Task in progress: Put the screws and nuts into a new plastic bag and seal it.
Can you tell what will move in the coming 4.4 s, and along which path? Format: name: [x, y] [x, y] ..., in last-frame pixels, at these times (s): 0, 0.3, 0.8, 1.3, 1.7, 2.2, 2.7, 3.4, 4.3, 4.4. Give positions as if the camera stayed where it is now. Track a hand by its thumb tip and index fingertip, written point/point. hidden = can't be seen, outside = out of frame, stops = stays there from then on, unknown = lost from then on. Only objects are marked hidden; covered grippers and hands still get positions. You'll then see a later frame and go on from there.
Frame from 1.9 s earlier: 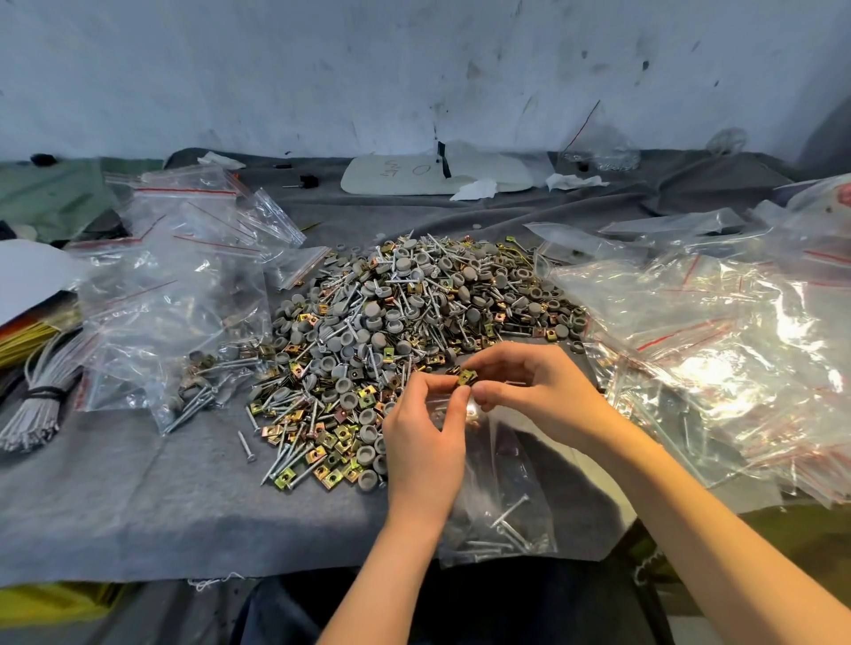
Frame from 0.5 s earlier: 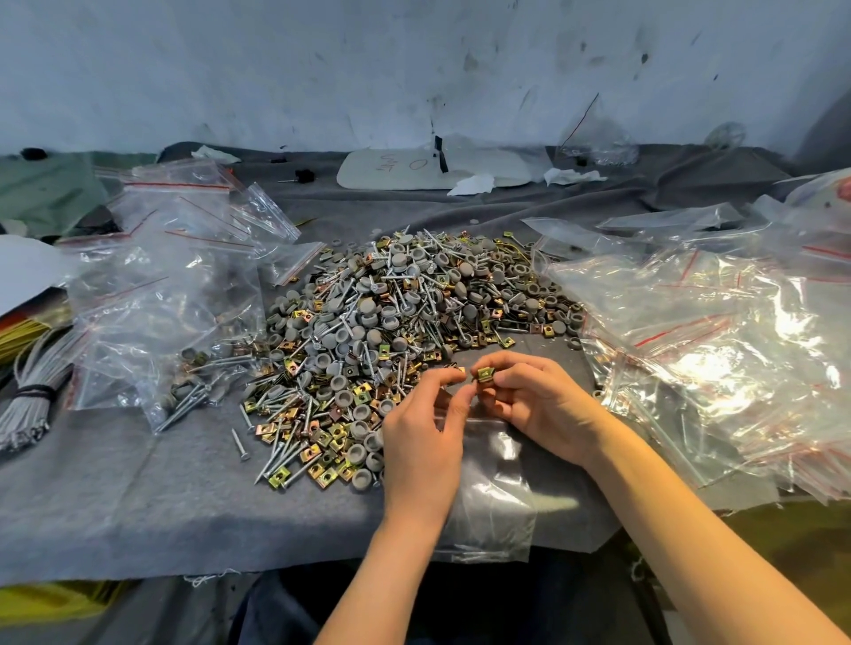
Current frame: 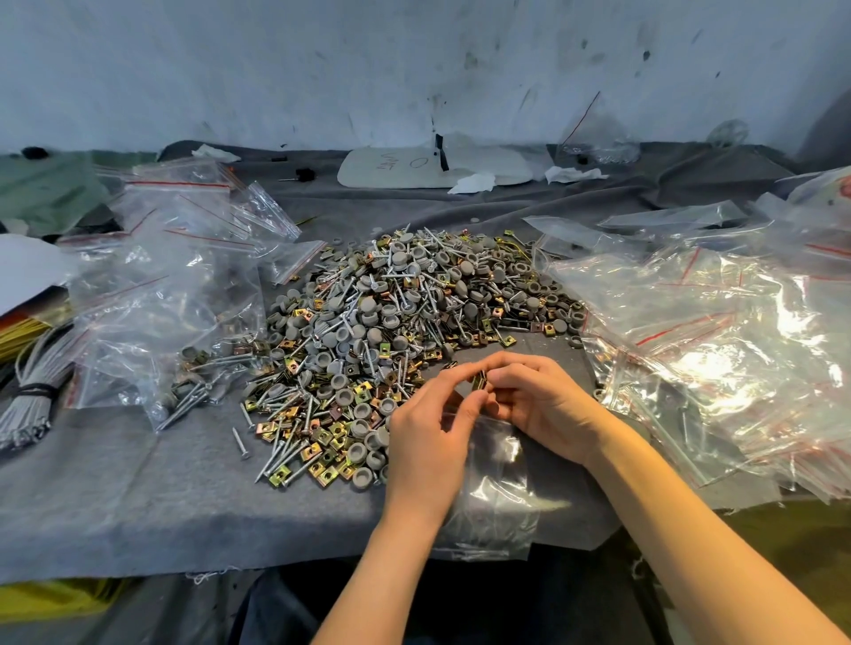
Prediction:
left hand: [484, 392]/[486, 363] [482, 391]/[485, 371] [487, 402]/[486, 387] [487, 403]/[487, 392] [493, 393]/[477, 373] [479, 398]/[478, 382] [479, 400]/[477, 402] [480, 398]/[480, 400] stops
right hand: [477, 380]/[463, 374] [478, 375]/[461, 381] [475, 387]/[452, 395] [483, 396]/[454, 391] [485, 399]/[475, 376] [479, 401]/[478, 383] [484, 405]/[481, 386] [494, 390]/[489, 376] [484, 398]/[475, 372] [480, 400]/[474, 372]

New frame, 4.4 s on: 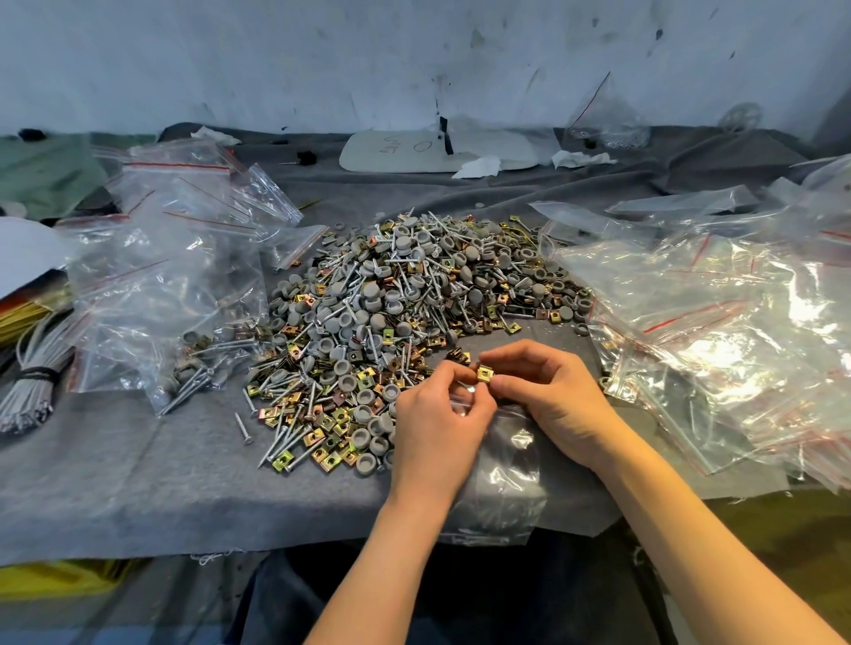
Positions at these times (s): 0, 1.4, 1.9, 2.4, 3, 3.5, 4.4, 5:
brass-coloured square clip nut: [484, 374] [487, 377] [490, 384] [495, 383] [493, 382] [498, 389] hidden hidden
left hand: [486, 383]/[484, 383] [483, 383]/[485, 374] [482, 389]/[485, 376] [485, 387]/[484, 387] [492, 388]/[490, 391] [495, 395]/[491, 397] [495, 389]/[495, 397] [491, 397]/[485, 403]
right hand: [484, 386]/[479, 358] [485, 391]/[485, 363] [489, 399]/[486, 382] [493, 398]/[492, 386] [493, 396]/[485, 379] [500, 398]/[485, 385] [494, 388]/[486, 389] [490, 385]/[481, 393]

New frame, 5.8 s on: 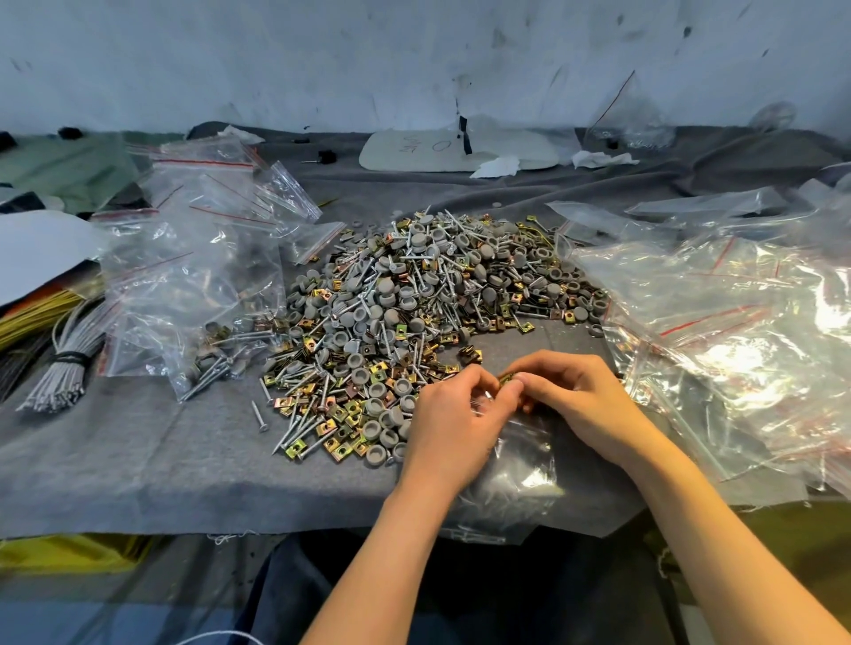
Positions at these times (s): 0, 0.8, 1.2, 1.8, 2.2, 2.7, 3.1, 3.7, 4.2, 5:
left hand: [521, 380]/[508, 399] [506, 379]/[502, 389] [506, 378]/[502, 379] [507, 374]/[508, 379] [509, 379]/[506, 372] [501, 391]/[504, 377] [513, 390]/[511, 363] [517, 390]/[515, 370] [517, 394]/[513, 368] [513, 395]/[507, 376]

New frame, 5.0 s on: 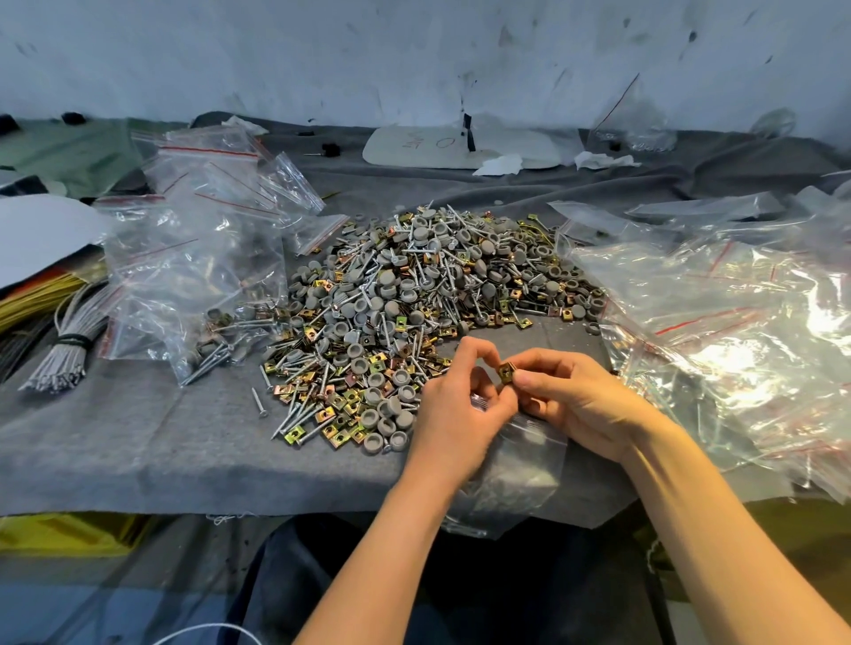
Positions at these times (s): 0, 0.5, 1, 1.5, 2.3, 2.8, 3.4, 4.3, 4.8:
brass-coloured square clip nut: [505, 372] [509, 375] [509, 378] [509, 376] [501, 361] [496, 360] [493, 360] hidden hidden
left hand: [509, 388]/[504, 368] [512, 387]/[508, 369] [512, 392]/[511, 374] [511, 393]/[509, 376] [496, 372]/[504, 344] [497, 370]/[499, 354] [494, 368]/[492, 353] unknown
right hand: [512, 385]/[498, 373] [513, 385]/[500, 373] [513, 391]/[497, 376] [516, 386]/[504, 374] [501, 376]/[506, 364] [502, 379]/[495, 355] [516, 377]/[512, 368] unknown

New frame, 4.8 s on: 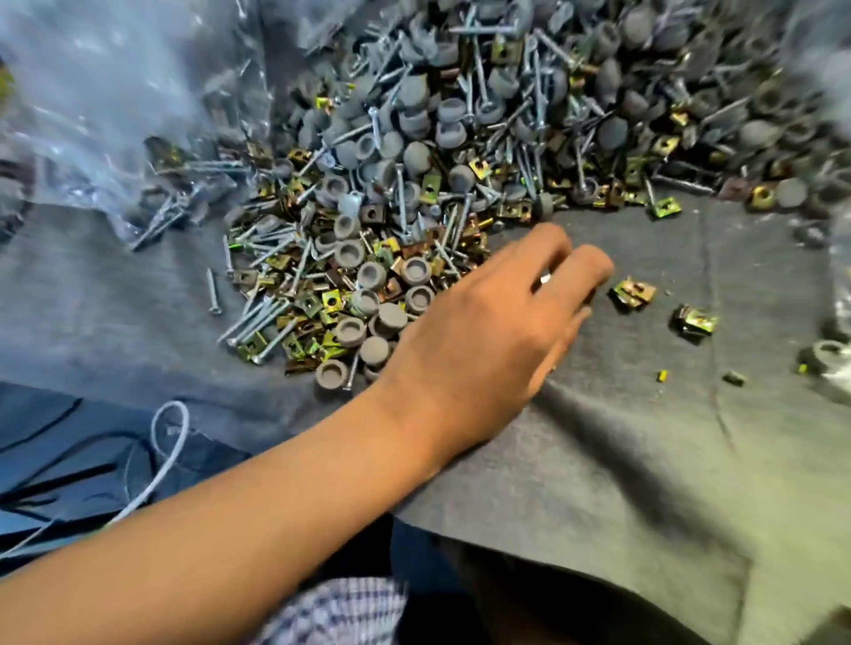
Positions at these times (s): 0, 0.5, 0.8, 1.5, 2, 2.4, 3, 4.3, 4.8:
clear zip bag with screws: hidden hidden [761, 142] [705, 271] [741, 263] stops
brass-coloured square clip nut: hidden hidden hidden hidden [552, 265] [579, 301] [575, 294] [571, 287] [566, 295]
left hand: [574, 297]/[580, 271] [591, 331]/[586, 297] [548, 303]/[552, 271] [492, 253]/[522, 195] [526, 265]/[536, 240] [558, 302]/[559, 282] [551, 313]/[555, 284] [553, 307]/[570, 248] [542, 314]/[569, 264]

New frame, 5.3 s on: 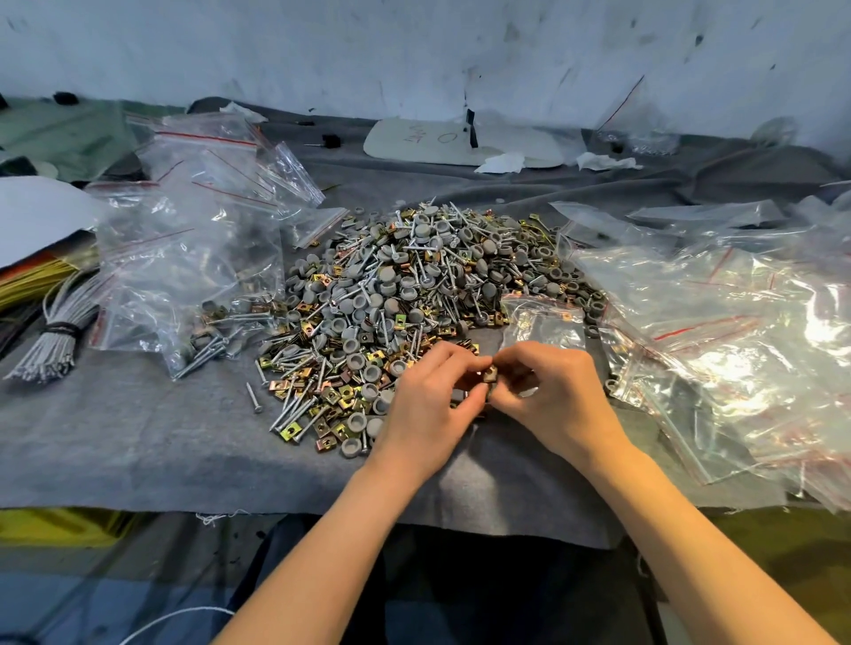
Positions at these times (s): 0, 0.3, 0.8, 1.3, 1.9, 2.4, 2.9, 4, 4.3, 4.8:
clear zip bag with screws: [545, 332] [545, 332] [545, 332] [545, 332] [545, 332] [545, 332] [545, 332] [545, 332] [564, 361] [575, 337]
brass-coloured square clip nut: [489, 374] [491, 364] hidden hidden hidden [475, 370] [488, 370] [603, 348] [637, 342] [627, 295]
left hand: [479, 385]/[485, 358] [480, 369]/[490, 349] [491, 384]/[496, 377] [491, 380]/[484, 392] [493, 385]/[482, 385] [473, 385]/[490, 345] [460, 361]/[480, 346] [540, 297]/[547, 265] [555, 296]/[552, 287] [527, 317]/[523, 304]
right hand: [493, 380]/[490, 368] [498, 369]/[494, 359] [484, 384]/[496, 376] [474, 389]/[500, 385] [485, 386]/[502, 378] [479, 389]/[476, 366] [492, 382]/[492, 370] [656, 336]/[625, 350] [659, 337]/[630, 351] [631, 304]/[620, 287]

